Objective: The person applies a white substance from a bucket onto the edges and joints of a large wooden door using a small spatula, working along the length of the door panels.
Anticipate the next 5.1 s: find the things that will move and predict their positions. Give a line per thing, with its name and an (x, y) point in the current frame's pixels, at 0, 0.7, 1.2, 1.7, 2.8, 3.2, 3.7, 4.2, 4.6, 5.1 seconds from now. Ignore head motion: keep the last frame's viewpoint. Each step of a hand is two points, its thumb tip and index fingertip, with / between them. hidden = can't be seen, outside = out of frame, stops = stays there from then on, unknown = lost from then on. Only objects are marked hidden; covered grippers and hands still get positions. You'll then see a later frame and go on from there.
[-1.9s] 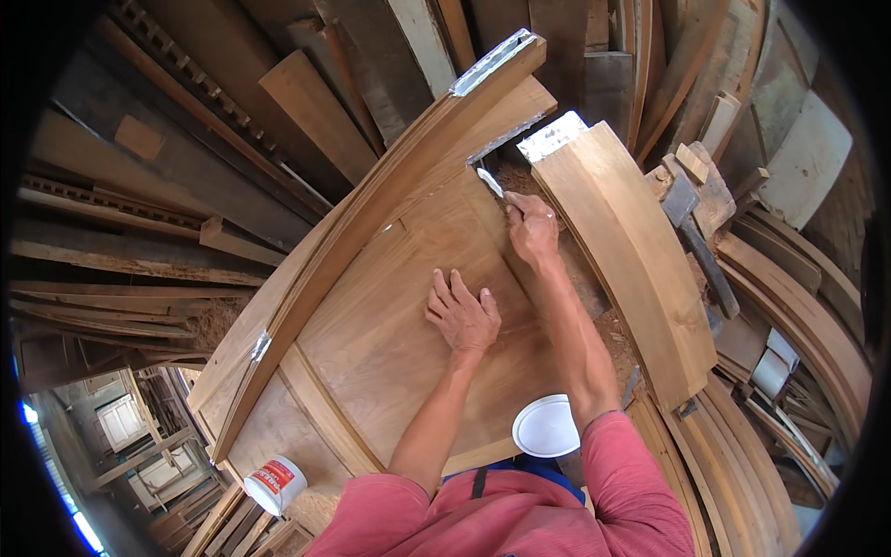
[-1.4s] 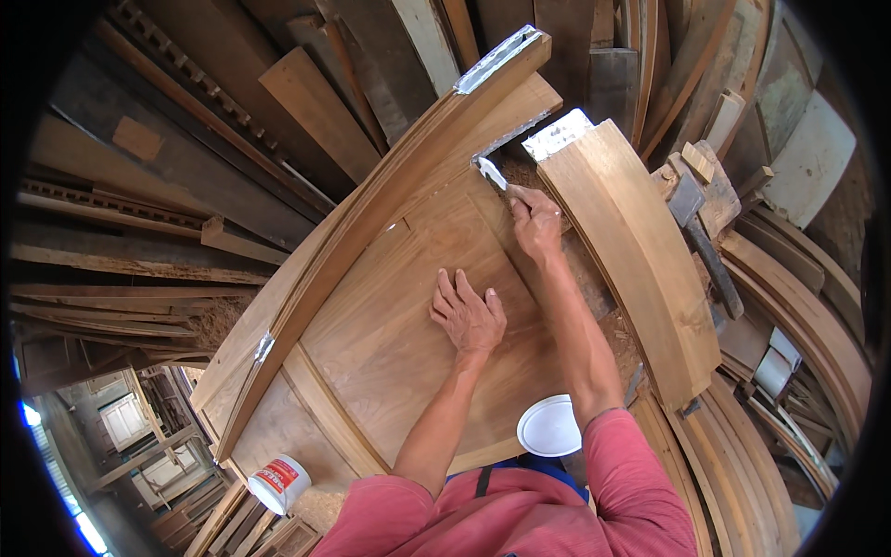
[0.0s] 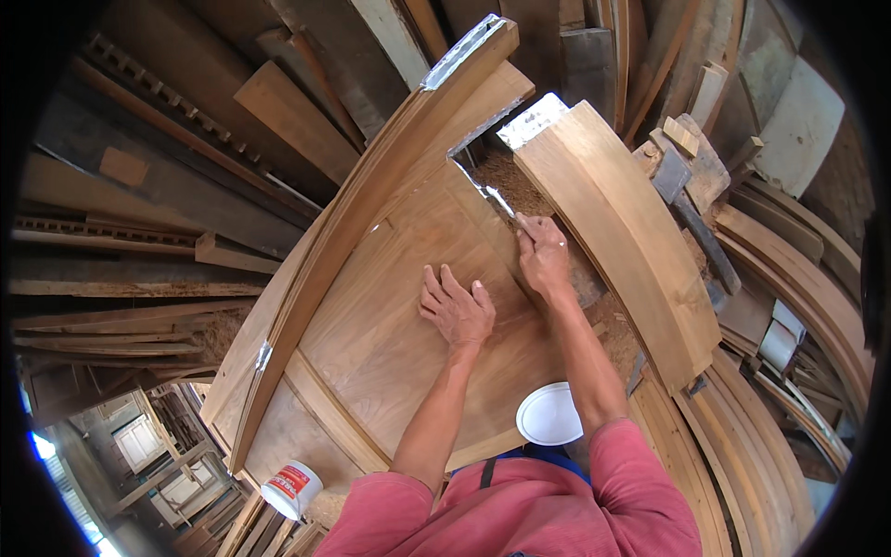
small glue-coated spatula: (508, 212) (513, 231) (513, 234) (538, 245) (528, 240) (522, 249) (539, 253) (523, 253) (520, 246) (527, 234)
right hand: (521, 233)/(516, 217) (531, 254)/(526, 237) (529, 259)/(524, 242) (552, 268)/(547, 260) (538, 269)/(540, 263) (535, 271)/(536, 259) (550, 278)/(550, 263) (534, 271)/(534, 257) (533, 263)/(533, 253) (539, 250)/(529, 243)

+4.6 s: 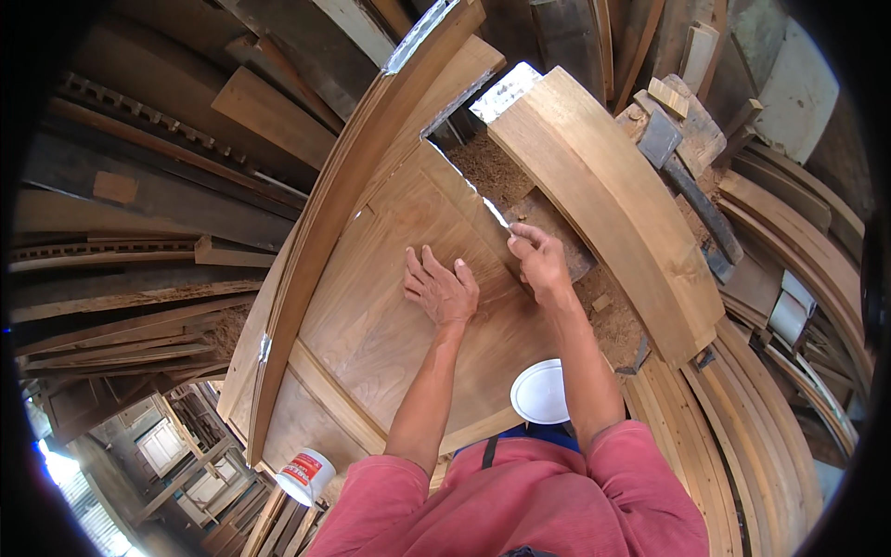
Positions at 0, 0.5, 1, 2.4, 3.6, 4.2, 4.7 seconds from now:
small glue-coated spatula: (503, 221) (508, 208) (493, 218) (532, 267) (565, 284) (560, 305) (574, 309)
right hand: (516, 238)/(517, 227) (522, 224)/(512, 217) (513, 235)/(508, 223) (551, 293)/(548, 274) (579, 307)/(581, 286) (575, 319)/(572, 306) (584, 328)/(586, 313)

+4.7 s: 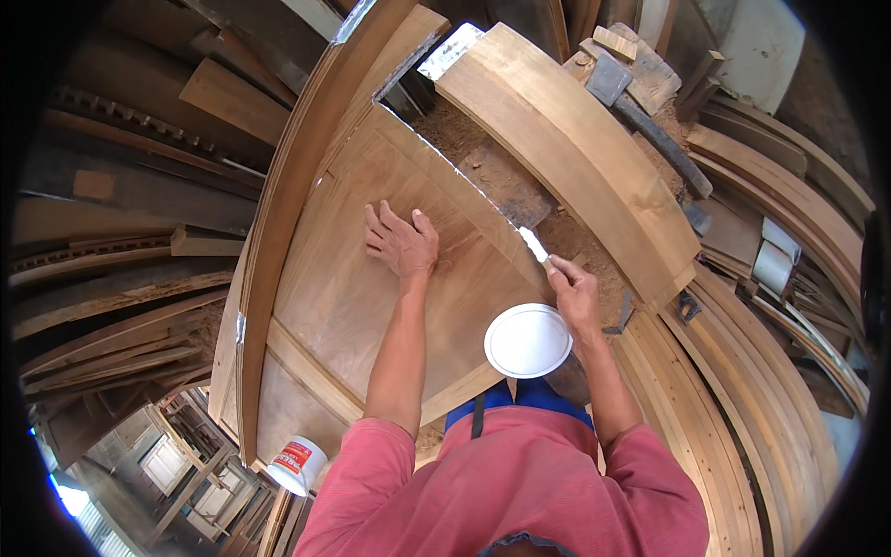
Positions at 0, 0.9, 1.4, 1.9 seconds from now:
small glue-coated spatula: (540, 253) (477, 296) (384, 338) (269, 468)
left hand: (415, 216)/(381, 204) (427, 417)/(438, 417) (424, 410)/(430, 405) (432, 394)/(442, 388)
right hand: (553, 271)/(553, 257) (497, 316)/(493, 292) (404, 358)/(398, 327) (274, 467)/(265, 457)

